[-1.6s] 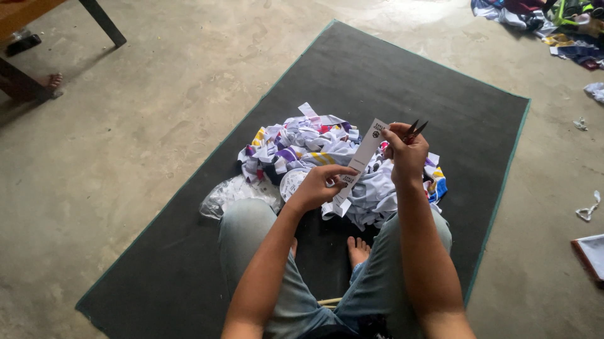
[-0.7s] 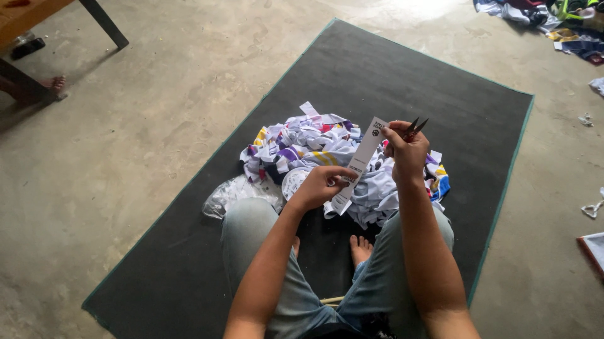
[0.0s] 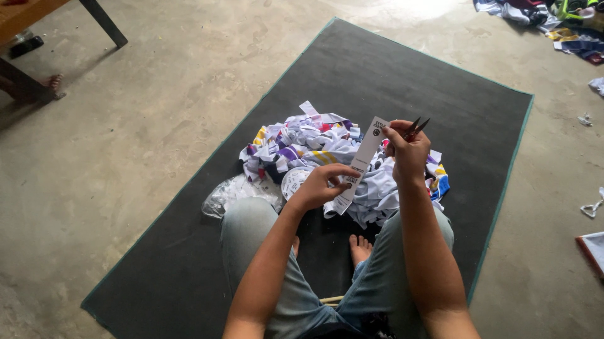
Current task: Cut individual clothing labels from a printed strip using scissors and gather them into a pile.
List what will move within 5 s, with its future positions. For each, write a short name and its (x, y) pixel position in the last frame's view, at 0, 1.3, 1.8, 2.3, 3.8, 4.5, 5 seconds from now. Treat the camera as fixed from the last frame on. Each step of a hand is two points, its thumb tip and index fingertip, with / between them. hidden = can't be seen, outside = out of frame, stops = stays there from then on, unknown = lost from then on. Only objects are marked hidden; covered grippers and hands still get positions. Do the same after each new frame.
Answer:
small black scissors (thread snips): (416, 128) (394, 130) (369, 145) (347, 160) hidden hidden hidden
white printed label strip: (364, 154) (348, 158) (331, 174) (332, 174) (334, 176) stops
left hand: (348, 186)/(360, 173) (346, 185)/(355, 169) (335, 170)/(339, 145) (336, 171)/(336, 140) (337, 173)/(338, 145) stops
right hand: (384, 128)/(390, 122) (367, 134)/(373, 126) (354, 150)/(366, 155) (349, 158)/(356, 161) (346, 157)/(351, 163) stops

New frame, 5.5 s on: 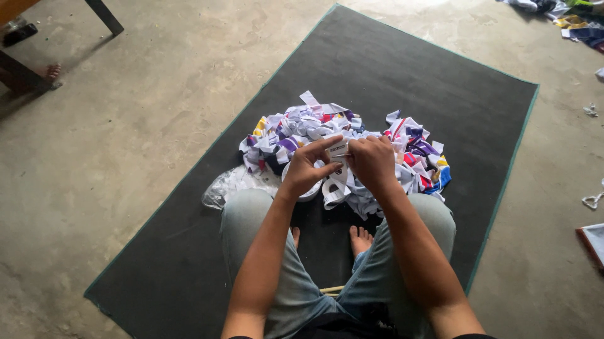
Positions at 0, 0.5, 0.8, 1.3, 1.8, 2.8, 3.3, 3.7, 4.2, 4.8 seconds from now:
small black scissors (thread snips): (343, 156) (343, 157) (342, 157) (351, 149) (361, 139) (432, 123) (428, 122) (415, 127) (403, 118) (423, 104)
white printed label strip: (337, 174) (336, 175) (336, 177) (336, 179) (339, 171) (374, 159) (368, 150) (367, 151) (369, 149) (369, 144)
small cut white labels: (336, 148) (336, 148) (337, 147) (338, 146) (332, 144) (299, 177) (303, 170) hidden hidden hidden
left hand: (341, 169)/(341, 134) (343, 171)/(340, 133) (343, 171)/(340, 132) (342, 168)/(336, 130) (341, 161)/(333, 127) (304, 189)/(302, 182) (309, 181)/(302, 173) (307, 186)/(304, 181) (318, 145)/(310, 138) (355, 166)/(362, 131)
right hand: (350, 155)/(353, 153) (347, 156)/(350, 152) (346, 154)/(348, 152) (354, 151)/(360, 154) (342, 146)/(340, 147) (402, 124)/(405, 125) (398, 127)/(400, 124) (390, 132)/(391, 130) (379, 128)/(380, 127) (383, 124)/(384, 120)

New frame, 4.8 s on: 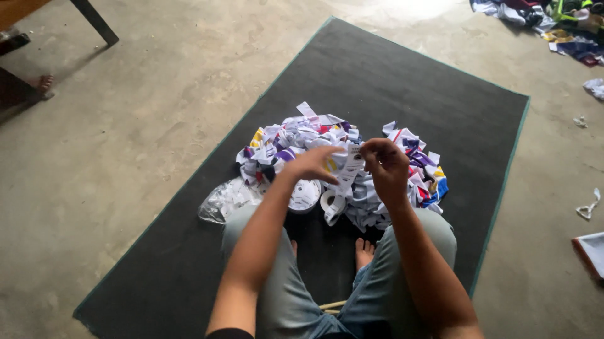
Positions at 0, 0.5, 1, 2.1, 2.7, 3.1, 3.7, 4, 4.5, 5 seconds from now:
small black scissors (thread snips): (401, 131) (420, 119) (447, 116) (448, 123) (457, 124) (459, 125) (468, 125) (465, 126) (469, 128) (459, 126)
white printed label strip: (348, 169) (353, 142) (346, 130) (340, 124) (339, 128) (341, 140) (349, 132) (349, 129) (358, 125) (356, 155)
left hand: (337, 189)/(344, 152) (341, 157)/(342, 161) (304, 142)/(305, 140) (284, 126)/(283, 131) (275, 126)/(279, 124) (290, 132)/(293, 130) (289, 138)/(292, 123) (288, 136)/(284, 120) (294, 139)/(278, 117) (293, 147)/(289, 127)
right hand: (362, 150)/(363, 146) (384, 111)/(387, 110) (419, 113)/(422, 114) (414, 118)/(418, 118) (431, 114)/(431, 115) (432, 117)/(433, 118) (439, 116)/(440, 117) (436, 118)/(439, 119) (438, 121)/(445, 122) (429, 124)/(439, 121)

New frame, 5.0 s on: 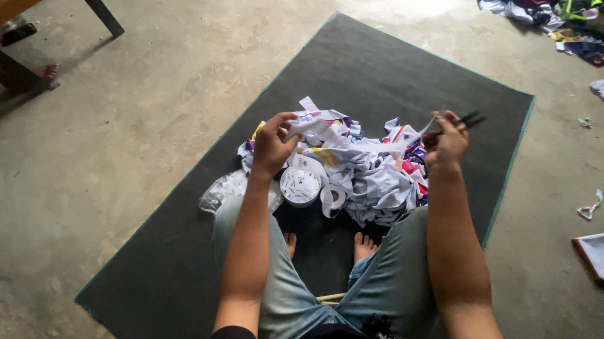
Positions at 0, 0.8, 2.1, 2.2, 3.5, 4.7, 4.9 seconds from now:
small black scissors (thread snips): (468, 121) (348, 144) (353, 145) (349, 151) (356, 149) (376, 136) (363, 140)
white printed label strip: (363, 147) (325, 171) (338, 178) (335, 177) (335, 150) (344, 171) (342, 169)
left hand: (300, 136)/(298, 117) (331, 141)/(330, 124) (332, 143)/(325, 146) (328, 140)/(318, 148) (321, 150)/(327, 142) (332, 150)/(337, 149) (332, 144)/(343, 154)
right hand: (438, 117)/(448, 115) (330, 157)/(334, 152) (332, 154)/(339, 147) (326, 168)/(339, 141) (355, 150)/(352, 137) (354, 140)/(350, 138) (344, 146)/(341, 146)

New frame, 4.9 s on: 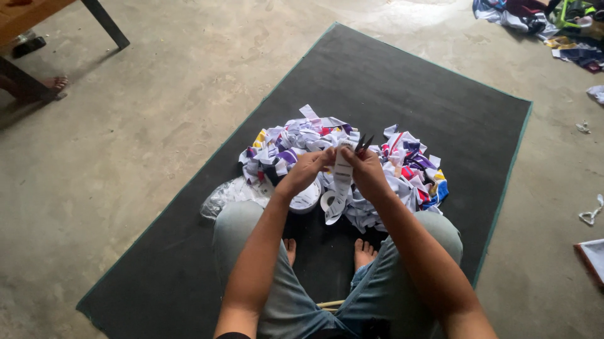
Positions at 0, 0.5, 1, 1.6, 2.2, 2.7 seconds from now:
small black scissors (thread snips): (362, 145) (347, 161) (341, 174) (362, 185) (368, 183) (369, 162)
white printed label strip: (342, 173) (331, 161) (310, 160) (307, 160) (303, 161) (333, 185)
left hand: (332, 149)/(343, 158) (326, 147)/(330, 138) (278, 129)/(281, 125) (245, 124)/(251, 118) (240, 126)/(244, 113) (333, 157)/(340, 163)
right hand: (344, 151)/(341, 151) (327, 170)/(329, 170) (324, 188)/(334, 191) (363, 196)/(366, 191) (375, 195)/(375, 186) (350, 167)/(352, 146)

